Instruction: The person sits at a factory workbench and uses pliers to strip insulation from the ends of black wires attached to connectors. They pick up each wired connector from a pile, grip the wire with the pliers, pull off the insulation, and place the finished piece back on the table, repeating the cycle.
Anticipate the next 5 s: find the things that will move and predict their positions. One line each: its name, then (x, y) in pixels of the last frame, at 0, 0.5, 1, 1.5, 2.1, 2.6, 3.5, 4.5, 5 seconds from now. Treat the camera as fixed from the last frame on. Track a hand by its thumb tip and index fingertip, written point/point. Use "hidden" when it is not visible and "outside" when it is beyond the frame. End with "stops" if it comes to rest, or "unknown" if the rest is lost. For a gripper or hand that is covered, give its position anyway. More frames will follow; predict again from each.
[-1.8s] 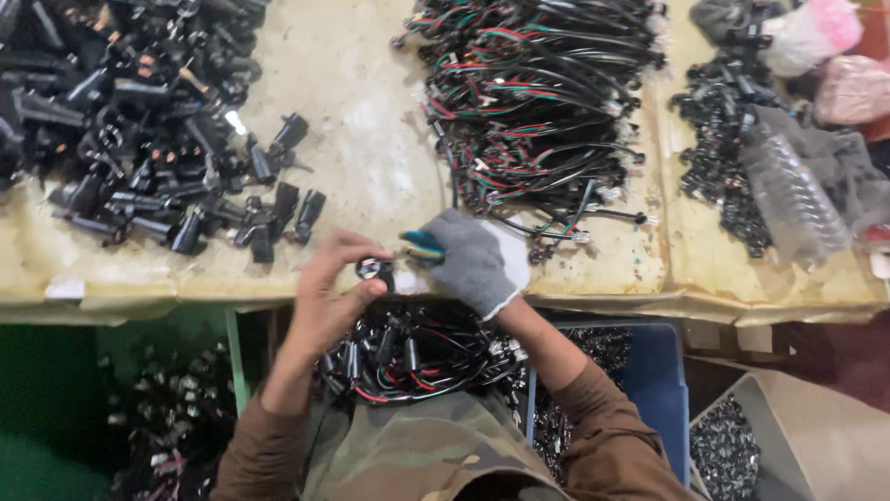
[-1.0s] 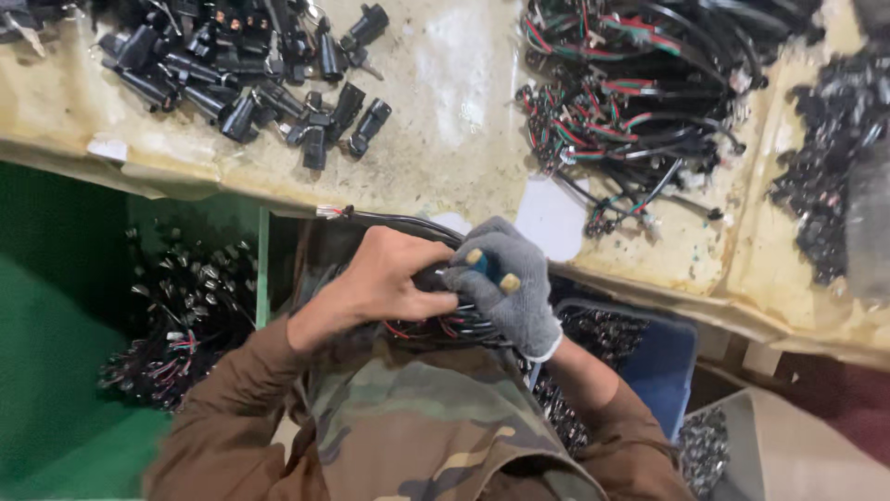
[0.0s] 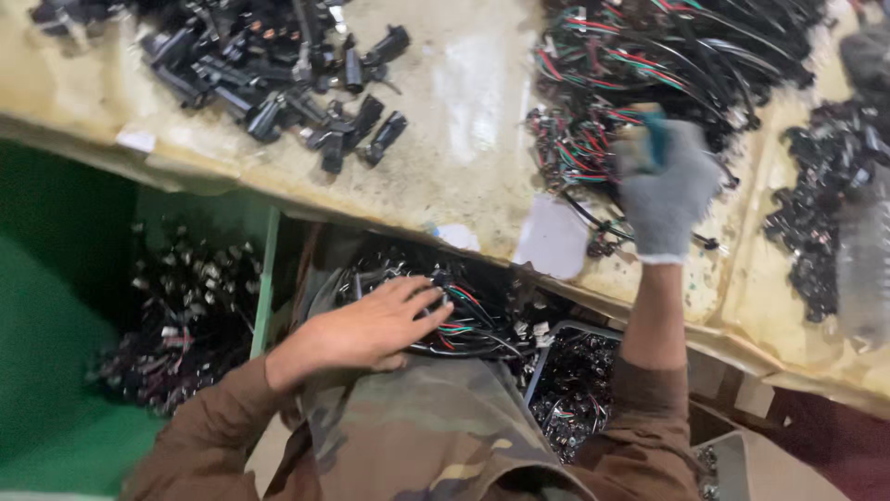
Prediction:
blue and yellow handled pliers: (647, 139) (492, 216) (558, 250) (514, 299) (612, 363) (763, 229) (509, 230) (604, 375) (585, 412)
black ignition lock barrel: (385, 136) (421, 146) (466, 277) (460, 297) (478, 345) (426, 316) hidden hidden hidden
black wire with connector: hidden (587, 185) (605, 185) (446, 211) (485, 248) (486, 338) hidden hidden hidden
black ignition lock barrel: (388, 46) (388, 46) (388, 46) (388, 46) (388, 46) (388, 46) (465, 251) (481, 312) (486, 353)
black wire with connector: hidden hidden hidden hidden hidden hidden (593, 157) (573, 253) (557, 279)
left hand: (419, 344)/(453, 303) (428, 161)/(419, 138) (490, 311)/(478, 276) (478, 313)/(472, 293) (485, 364)/(485, 337) (443, 258)/(463, 219) (495, 275)/(470, 231) (499, 320)/(501, 306) (491, 377)/(505, 350)
right hand: (619, 138)/(648, 125) (475, 230)/(488, 197) (510, 239)/(539, 232) (480, 292)/(491, 277) (571, 342)/(549, 314) (731, 196)/(742, 199) (491, 237)/(511, 218) (541, 329)/(563, 338) (590, 404)/(546, 401)

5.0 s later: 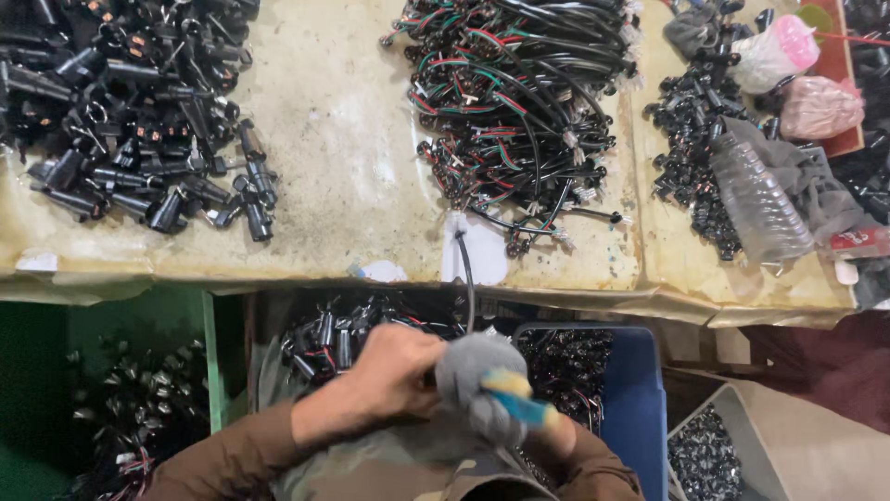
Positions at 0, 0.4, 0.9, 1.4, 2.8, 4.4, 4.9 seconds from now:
blue and yellow handled pliers: (512, 397) (498, 214) (567, 238) (422, 253) (534, 381) (468, 251) (466, 242)
black ignition lock barrel: (432, 374) (381, 358) hidden hidden hidden hidden hidden
black wire with connector: (469, 285) (450, 400) hidden hidden hidden hidden hidden
black ignition lock barrel: (257, 221) (257, 221) (263, 222) (313, 237) (428, 389) hidden hidden
black wire with connector: hidden hidden (548, 155) (479, 170) (433, 286) hidden hidden
heap of black lock barrels with keys: (118, 104) (118, 104) (118, 104) (118, 104) (118, 104) (236, 28) (188, 96)
left hand: (443, 396)/(448, 367) (380, 402)/(416, 371) (284, 217)/(251, 193) (334, 250)/(314, 223) (455, 406)/(450, 382) outside (352, 47)/outside
right hand: (510, 386)/(481, 399) (497, 212)/(500, 203) (506, 240)/(526, 236) (427, 272)/(424, 241) (514, 408)/(496, 400) (460, 248)/(474, 236) (460, 235)/(474, 228)

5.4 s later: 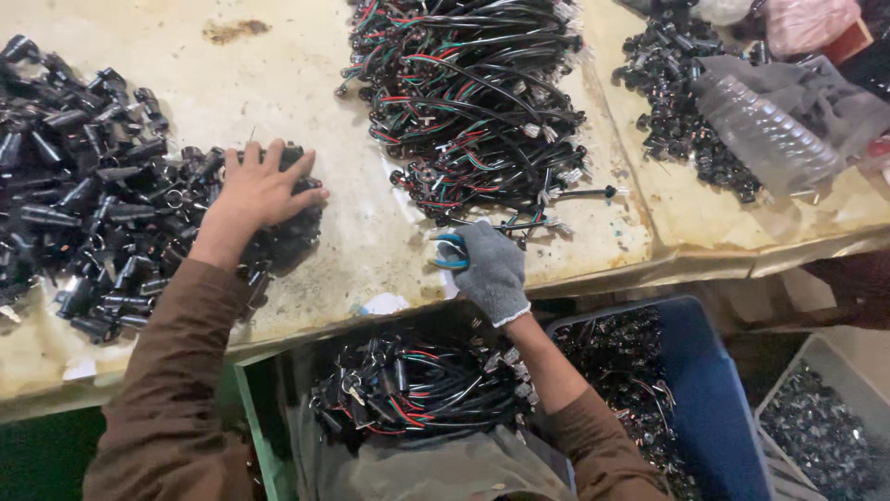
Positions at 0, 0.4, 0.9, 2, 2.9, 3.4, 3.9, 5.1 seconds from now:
blue and yellow handled pliers: (451, 250) (479, 218) (613, 119) (459, 288) (461, 357) (538, 373) (469, 187) (510, 195)
heap of black lock barrels with keys: (153, 216) (144, 213) (155, 235) stops
black ignition lock barrel: hidden hidden (307, 158) (392, 352) (409, 380) (452, 432) (339, 465) hidden
black wire with connector: hidden hidden (501, 157) (398, 219) (353, 310) (407, 334) (402, 471) (465, 344)
left hand: (338, 189)/(323, 141) (331, 212)/(340, 173) (326, 202)/(329, 180) (413, 359)/(418, 344) (428, 380)/(422, 357) (477, 435)/(467, 401) (382, 474)/(393, 457) (440, 360)/(467, 339)
right hand: (450, 254)/(456, 236) (451, 207)/(474, 196) (517, 148)/(524, 123) (414, 304)/(421, 289) (414, 369)/(431, 351) (514, 379)/(506, 398) (455, 199)/(478, 177) (488, 192)/(508, 178)

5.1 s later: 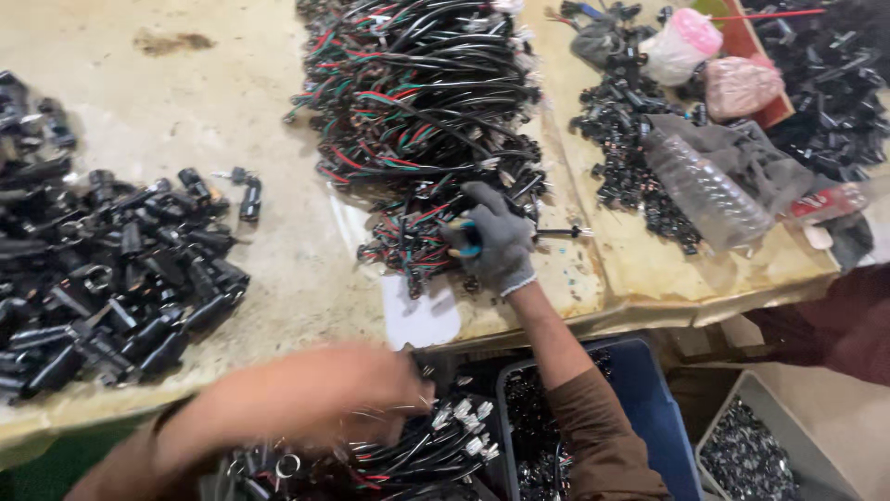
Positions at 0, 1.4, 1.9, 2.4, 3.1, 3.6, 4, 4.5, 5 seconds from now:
blue and yellow handled pliers: (466, 238) (415, 248) (427, 250) (429, 251) (427, 243) (427, 244) (426, 244) (429, 238) (452, 231)
heap of black lock barrels with keys: (97, 264) (22, 242) (153, 268) (146, 269) outside (174, 262) (194, 258) (106, 244) (42, 263)
left hand: (382, 423)/(413, 399) (290, 230)/(280, 198) (165, 305)/(129, 256) (73, 293)/(67, 275) (195, 270)/(99, 245) (227, 178)/(222, 156) (237, 162)/(216, 141) (239, 185)/(199, 175) (189, 225)/(164, 212)
right hand: (443, 234)/(465, 220) (399, 242)/(420, 233) (410, 241)/(428, 231) (410, 246)/(431, 230) (401, 232)/(421, 227) (407, 236)/(429, 227) (405, 239)/(428, 228) (406, 233)/(426, 226) (427, 218)/(445, 217)

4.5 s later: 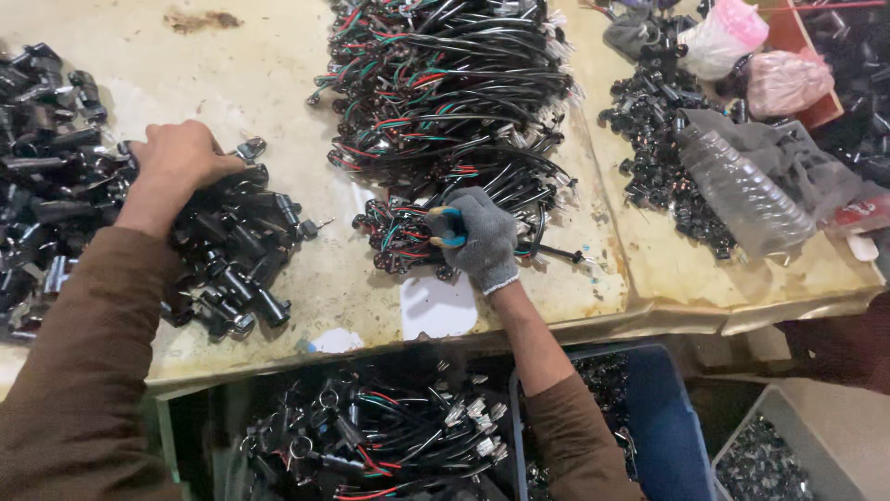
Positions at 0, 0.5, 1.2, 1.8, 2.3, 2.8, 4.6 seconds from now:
blue and yellow handled pliers: (449, 227) (473, 221) (393, 185) (537, 263) (410, 308) (396, 454) (487, 312)
heap of black lock barrels with keys: (132, 216) (76, 230) stops
black ignition lock barrel: hidden (187, 196) (219, 280) (217, 435) (288, 428) hidden hidden
black wire with connector: hidden hidden hidden (428, 170) (353, 223) (316, 345) (411, 484)
left hand: (263, 164)/(225, 152) (212, 200)/(189, 186) (237, 293)/(224, 265) (182, 408)/(242, 391) (308, 425)/(317, 399) (389, 456)/(390, 423) outside
right hand: (426, 220)/(446, 214) (448, 206)/(467, 206) (390, 208)/(417, 183) (483, 302)/(463, 289) (404, 322)/(404, 295) (404, 476)/(376, 448) (433, 309)/(455, 296)

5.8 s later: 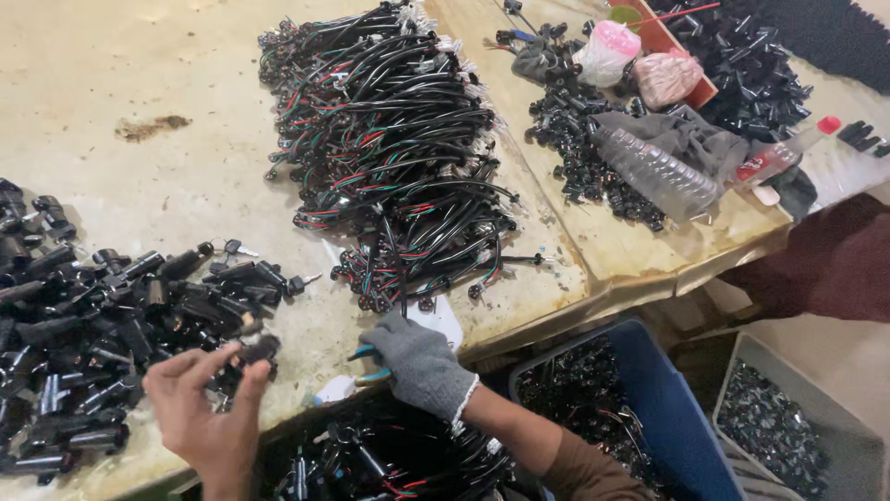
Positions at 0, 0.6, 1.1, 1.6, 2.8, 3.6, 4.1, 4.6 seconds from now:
blue and yellow handled pliers: (370, 363) (402, 374) (461, 391) (389, 448) (456, 242) (369, 359) (445, 273) (410, 453)
black ignition lock barrel: (256, 349) (298, 469) (347, 452) (349, 479) outside hidden hidden hidden
black wire with connector: (399, 264) (400, 286) (420, 304) (354, 356) outside hidden hidden hidden
black ignition lock barrel: hidden hidden hidden hidden hidden (269, 271) (303, 394) (380, 485)
black wire with connector: hidden hidden hidden hidden hidden (420, 279) (429, 244) (358, 355)
left hand: (265, 363)/(235, 353) (323, 468)/(316, 439) (387, 433)/(373, 414) (385, 477)/(383, 439) outside/(387, 498) (279, 290)/(277, 267) (326, 407)/(322, 377) (404, 499)/(408, 475)
right hand: (393, 371)/(371, 341) (382, 389)/(383, 372) (403, 415)/(418, 399) (367, 471)/(374, 456) (431, 239)/(445, 229) (395, 367)/(370, 340) (424, 283)/(425, 279) (399, 480)/(382, 463)

